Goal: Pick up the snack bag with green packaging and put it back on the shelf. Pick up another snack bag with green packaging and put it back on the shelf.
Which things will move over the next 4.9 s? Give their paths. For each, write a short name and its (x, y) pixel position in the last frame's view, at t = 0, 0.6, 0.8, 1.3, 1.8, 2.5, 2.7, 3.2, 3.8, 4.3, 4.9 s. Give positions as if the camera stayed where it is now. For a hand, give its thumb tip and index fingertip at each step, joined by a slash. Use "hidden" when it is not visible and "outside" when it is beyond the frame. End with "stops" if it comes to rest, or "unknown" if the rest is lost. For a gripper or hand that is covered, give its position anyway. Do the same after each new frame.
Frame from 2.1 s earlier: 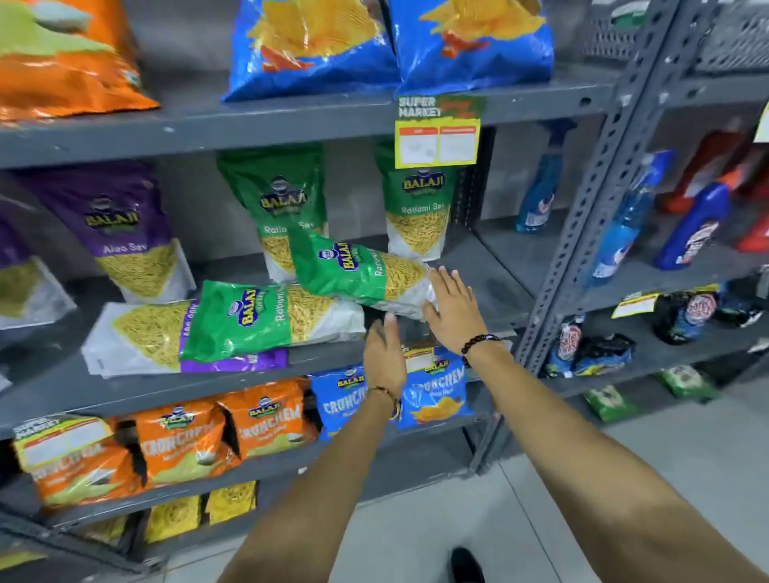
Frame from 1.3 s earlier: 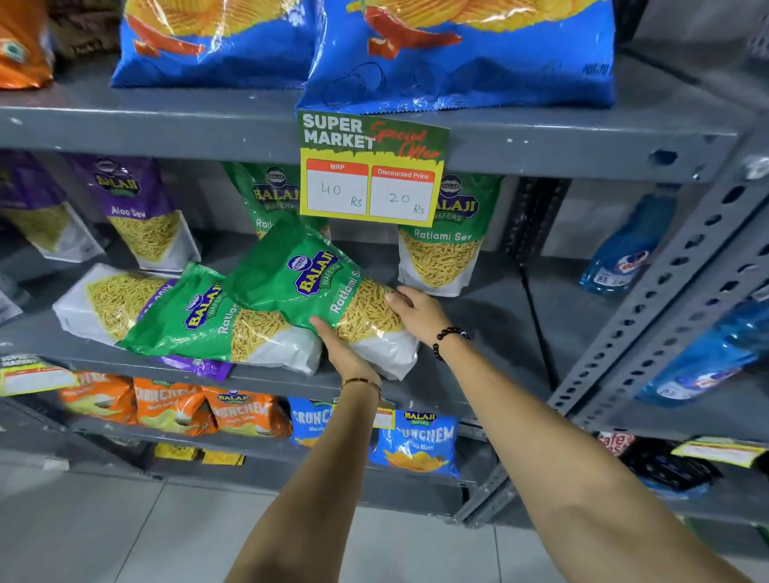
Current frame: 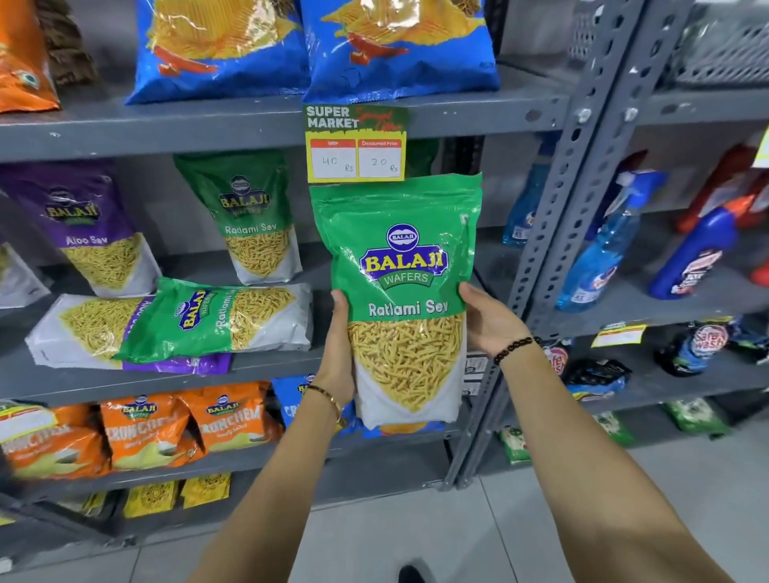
green Balaji Ratlami Sev bag: (402, 301) (407, 248) (409, 250) (415, 256) stops
green Balaji Ratlami Sev bag: (219, 319) (219, 319) (219, 319) (219, 319) (218, 318) (228, 321) (238, 314) (194, 325) (138, 318) (238, 257) (267, 258)
left hand: (343, 293)/(379, 292) (366, 243)/(381, 244) (368, 249)/(378, 248) (333, 303)/(339, 303) (211, 323)/(237, 344) (207, 334)/(234, 347) (201, 330)/(228, 338) (144, 325)/(180, 324) (95, 305)/(132, 308) (203, 259)/(228, 256) (202, 266)/(212, 261)
right hand: (455, 286)/(433, 281) (442, 236)/(435, 228) (442, 237)/(437, 228) (434, 298)/(434, 297) (280, 284)/(284, 274) (246, 290)/(270, 283) (256, 289)/(281, 281) (248, 328)/(258, 335) (200, 350)/(218, 326) (281, 265)/(300, 270) (320, 281)/(327, 271)

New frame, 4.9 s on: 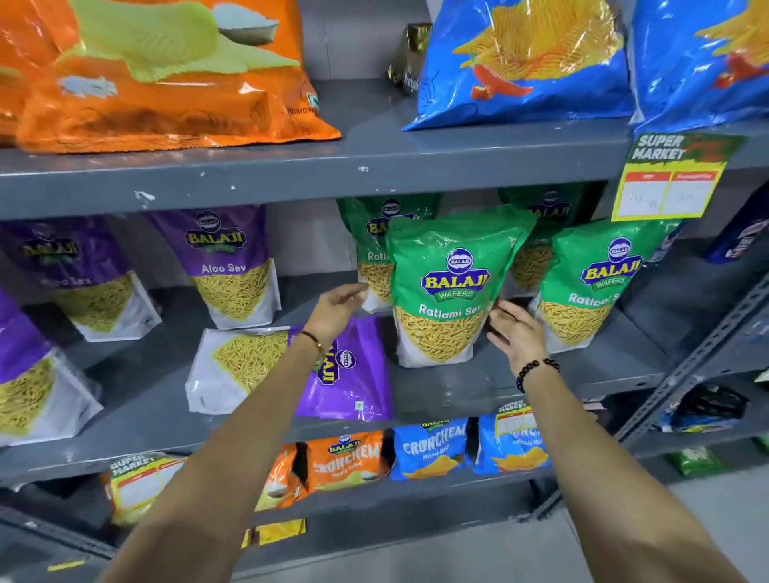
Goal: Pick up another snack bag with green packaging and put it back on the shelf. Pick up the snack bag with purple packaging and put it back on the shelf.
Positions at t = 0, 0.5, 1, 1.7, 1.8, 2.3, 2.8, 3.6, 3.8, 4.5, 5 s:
purple Balaji Aloo Sev bag: (284, 370) (282, 374) (267, 390) (211, 377) (184, 385) (123, 404) (203, 323) (203, 321) (203, 323) (200, 330) (196, 329)
left hand: (364, 298)/(366, 291) (240, 323)/(234, 336) (237, 370)/(241, 366) (182, 395)/(205, 405) (163, 404)/(189, 414) (87, 436)/(156, 427) (190, 352)/(183, 365) (200, 402)/(188, 379) (199, 409)/(186, 385) (199, 402)/(187, 383) (197, 403)/(183, 385)
right hand: (494, 315)/(493, 303) (396, 393)/(392, 394) (320, 398)/(334, 407) (272, 372)/(291, 360) (250, 383)/(274, 352) (235, 386)/(243, 340) (272, 305)/(269, 294) (246, 385)/(263, 352) (242, 396)/(262, 358) (238, 400)/(261, 365) (237, 398)/(260, 366)

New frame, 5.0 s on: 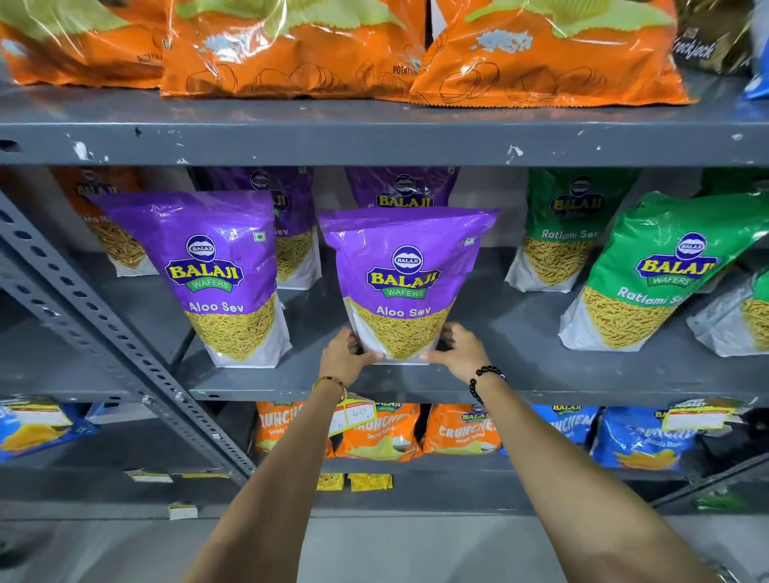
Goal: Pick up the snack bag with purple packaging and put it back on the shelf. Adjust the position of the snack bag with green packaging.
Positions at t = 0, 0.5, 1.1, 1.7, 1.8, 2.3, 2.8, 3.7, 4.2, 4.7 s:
green Balaji Ratlami Sev bag: (657, 276) (657, 276) (657, 276) (657, 276) (657, 276) (658, 274) (621, 278) (630, 288) stops
left hand: (384, 354)/(364, 336) (384, 355)/(363, 337) (381, 365)/(359, 341) (498, 381)/(477, 356) (520, 371)/(497, 347) (601, 346)/(562, 316) (571, 351)/(542, 328) (576, 363)/(545, 338) stops
right hand: (421, 355)/(433, 328) (419, 356)/(433, 330) (423, 365)/(447, 329) (586, 372)/(614, 361) (611, 364)/(642, 354) (635, 345)/(644, 316) (599, 352)/(602, 325) (611, 365)/(608, 340) stops

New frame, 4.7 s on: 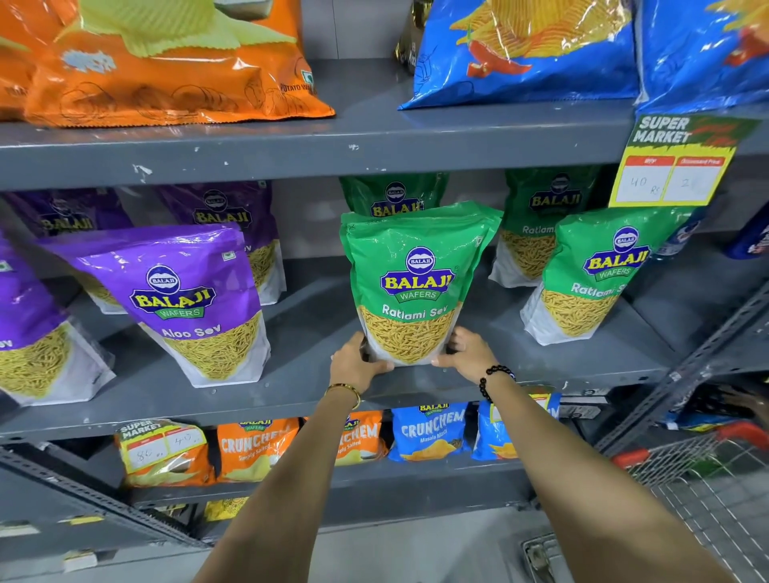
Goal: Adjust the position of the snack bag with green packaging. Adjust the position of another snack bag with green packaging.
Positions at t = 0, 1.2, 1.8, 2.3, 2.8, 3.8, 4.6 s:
green Balaji Ratlami Sev bag: (597, 275) (597, 275) (578, 274) stops
left hand: (394, 364)/(375, 342) (479, 389)/(461, 366) (554, 336)/(529, 319) (556, 343)/(534, 325) stops
right hand: (433, 366)/(436, 339) (552, 362)/(578, 343) (588, 338)/(590, 303) (588, 350)/(588, 317) stops

